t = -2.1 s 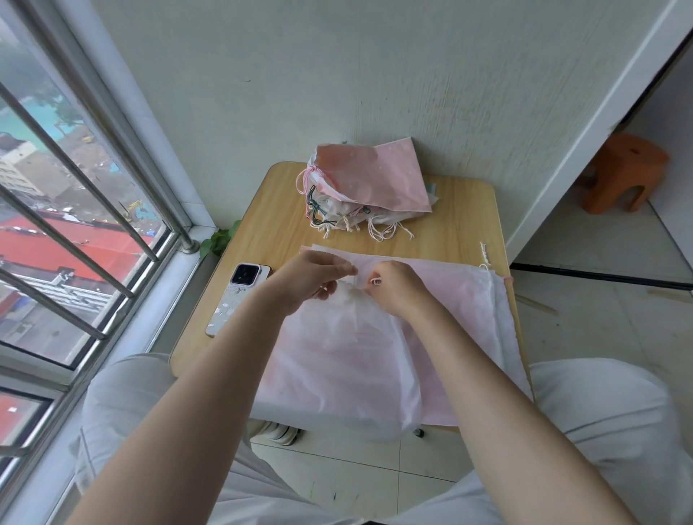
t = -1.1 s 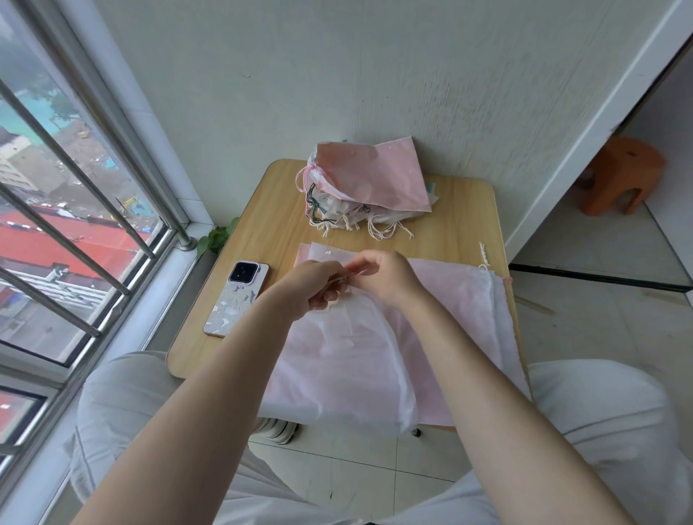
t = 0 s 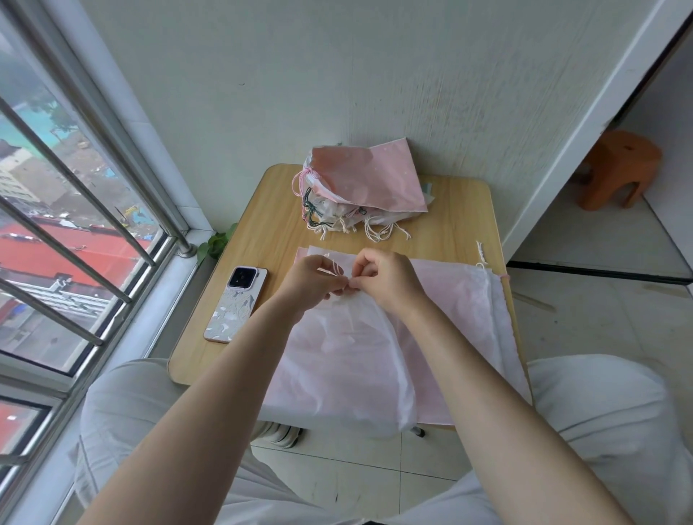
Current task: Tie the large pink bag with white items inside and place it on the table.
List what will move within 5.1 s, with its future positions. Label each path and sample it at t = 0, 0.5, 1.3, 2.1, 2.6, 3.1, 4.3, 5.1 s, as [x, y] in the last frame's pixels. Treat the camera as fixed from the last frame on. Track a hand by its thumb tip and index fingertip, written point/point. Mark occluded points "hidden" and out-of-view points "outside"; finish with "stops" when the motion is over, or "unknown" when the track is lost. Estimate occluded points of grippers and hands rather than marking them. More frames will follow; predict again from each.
translucent white drawstring bag: [340, 365] [341, 362] [334, 362] [339, 359] [335, 359] [361, 259] [342, 174] [342, 174]
translucent drawstring bag with white packets: [460, 308] [460, 308] [460, 308] [460, 308] [460, 308] [460, 308] [460, 308] [367, 352]
left hand: [346, 281]/[339, 275] [350, 287]/[346, 282] [346, 285]/[343, 279] [340, 274]/[335, 286] [358, 286]/[350, 264] [341, 172]/[329, 182] [342, 265]/[345, 254] [343, 257]/[346, 264]
right hand: [351, 284]/[357, 279] [353, 280]/[353, 275] [354, 284]/[350, 288] [359, 280]/[363, 282] [359, 264]/[366, 263] [407, 178]/[409, 169] [423, 263]/[412, 258] [438, 247]/[450, 234]

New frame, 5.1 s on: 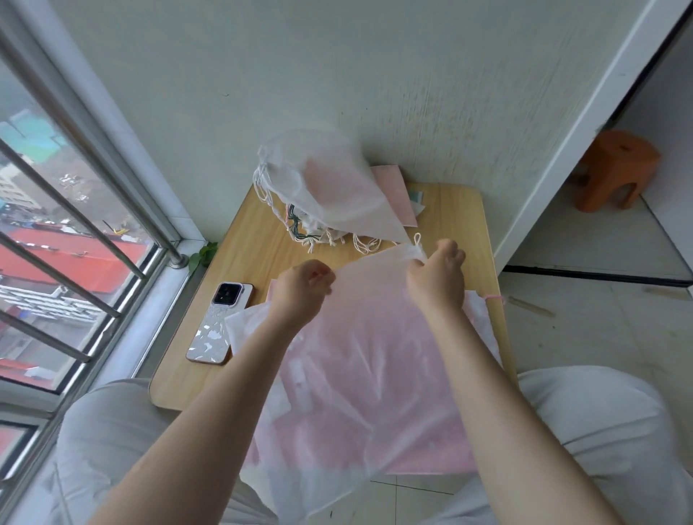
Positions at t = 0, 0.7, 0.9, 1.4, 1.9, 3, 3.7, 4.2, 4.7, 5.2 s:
translucent drawstring bag with white packets: [352, 373] [339, 373] [333, 373] [341, 379] [345, 375] [336, 383] [334, 383] [339, 386] [344, 389] [338, 384]
left hand: [328, 273]/[331, 280] [304, 220]/[315, 238] [314, 234]/[314, 249] [308, 287]/[300, 300] [302, 307]/[295, 318] [287, 302]/[280, 319] [246, 294]/[247, 312] [259, 294]/[268, 307] [230, 301]/[244, 315] [257, 261]/[244, 252]
right hand: [426, 262]/[438, 247] [337, 259]/[326, 259] [331, 265]/[322, 269] [385, 281]/[369, 267] [432, 288]/[432, 297] [462, 278]/[468, 295] [420, 296]/[422, 314] [403, 289]/[413, 303] [449, 289]/[447, 294] [417, 272]/[414, 263]

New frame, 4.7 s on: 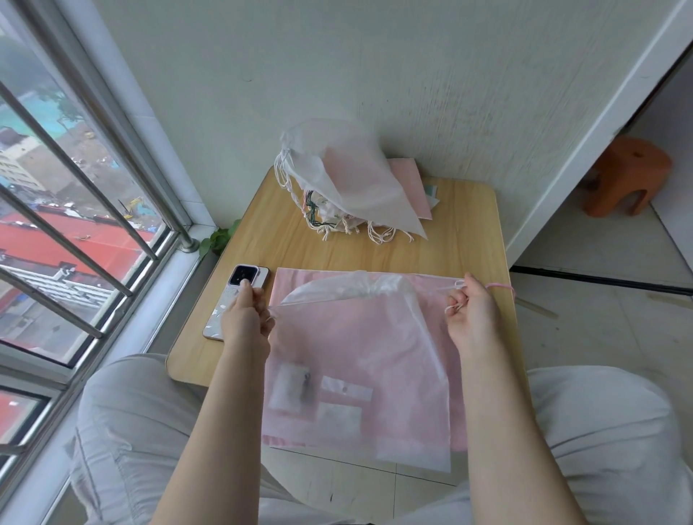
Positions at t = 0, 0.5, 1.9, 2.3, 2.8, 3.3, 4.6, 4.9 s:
translucent drawstring bag with white packets: [357, 370] [352, 366] [358, 366] [353, 368] [356, 391] [357, 393] [354, 382] [356, 384]
left hand: [248, 281]/[262, 295] [279, 242]/[266, 233] [323, 274]/[314, 287] [339, 270]/[333, 274] [326, 254]/[316, 275] [373, 262]/[378, 269] [347, 262]/[355, 271] [352, 261]/[356, 271]
right hand: [462, 280]/[461, 285] [434, 261]/[431, 252] [398, 272]/[404, 291] [385, 273]/[404, 282] [375, 276]/[391, 293] [377, 270]/[387, 290] [384, 252]/[381, 262] [370, 318]/[372, 323]

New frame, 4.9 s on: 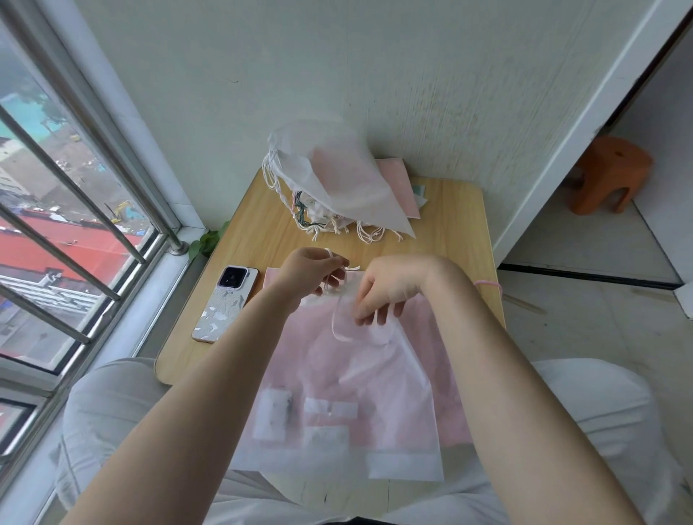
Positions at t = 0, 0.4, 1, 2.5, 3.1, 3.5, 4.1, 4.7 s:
left hand: [340, 261]/[344, 270] [341, 282]/[343, 276] [332, 269]/[330, 267] [295, 276]/[287, 281] [317, 284]/[334, 261] [326, 281]/[306, 281] [325, 253]/[340, 257] [336, 268]/[349, 281]
right hand: [358, 317]/[360, 322] [342, 280]/[341, 281] [340, 277]/[342, 287] [386, 256]/[401, 263] [351, 241]/[357, 260] [340, 262]/[355, 271] [350, 252]/[347, 262] [344, 210]/[334, 182]

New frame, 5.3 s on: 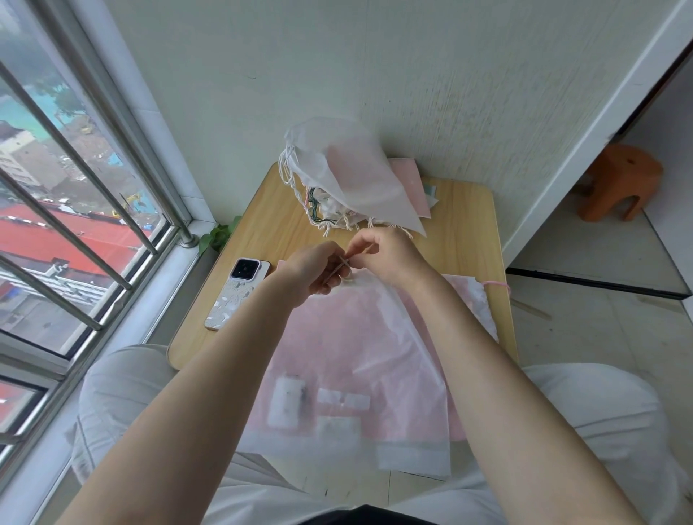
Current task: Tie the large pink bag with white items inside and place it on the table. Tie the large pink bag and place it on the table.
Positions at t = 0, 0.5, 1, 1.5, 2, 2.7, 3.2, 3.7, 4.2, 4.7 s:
translucent drawstring bag with white packets: [353, 377] [351, 369] [352, 378] [354, 379] [350, 368] [338, 368] [339, 374] [344, 370] [373, 160] [352, 110]
left hand: [338, 258]/[348, 269] [348, 249]/[339, 249] [353, 263]/[347, 265] [352, 259]/[351, 266] [345, 257]/[335, 246] [349, 256]/[348, 264] [333, 252]/[304, 269] [358, 271]/[360, 233] [319, 140]/[313, 152] [331, 150]/[327, 162]
right hand: [349, 261]/[346, 256] [348, 259]/[356, 245] [350, 258]/[355, 254] [359, 255]/[351, 255] [360, 255]/[357, 266] [362, 264]/[361, 259] [383, 250]/[394, 258] [371, 212]/[383, 234] [422, 124]/[425, 113] [377, 190]/[380, 173]

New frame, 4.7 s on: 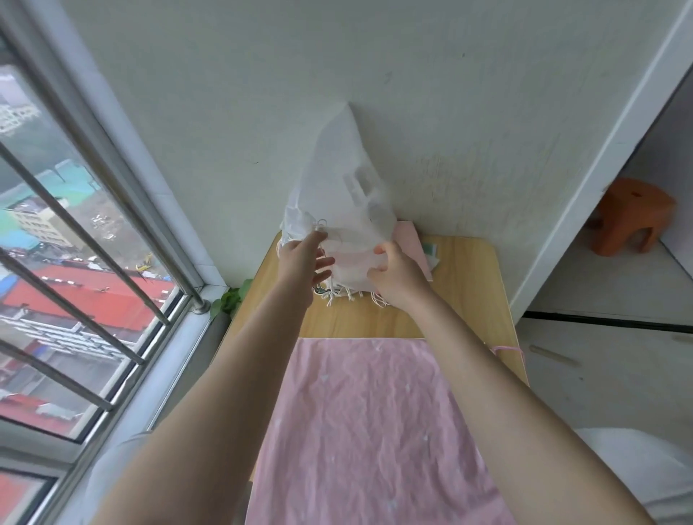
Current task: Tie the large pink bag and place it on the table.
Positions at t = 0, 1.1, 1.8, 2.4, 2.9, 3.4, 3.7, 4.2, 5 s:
translucent drawstring bag with white packets: [341, 200] [343, 223] stops
large pink drawstring bag: [370, 433] [381, 444] [366, 449] [359, 449] [344, 437] [348, 440] [329, 435] [342, 455] [332, 440]
left hand: [325, 235]/[323, 245] [375, 331]/[373, 336] [348, 286]/[356, 315] [335, 320]/[325, 347] [293, 337]/[292, 357] [271, 344]/[278, 364] [273, 318]/[285, 315] [271, 319]/[277, 333] [295, 321]/[299, 320]
right hand: [373, 269]/[375, 250] [391, 321]/[379, 315] [378, 295]/[381, 301] [345, 320]/[348, 317] [405, 330]/[437, 348] [467, 304]/[459, 312] [429, 309]/[438, 328] [409, 337]/[429, 353] [398, 330]/[413, 348]

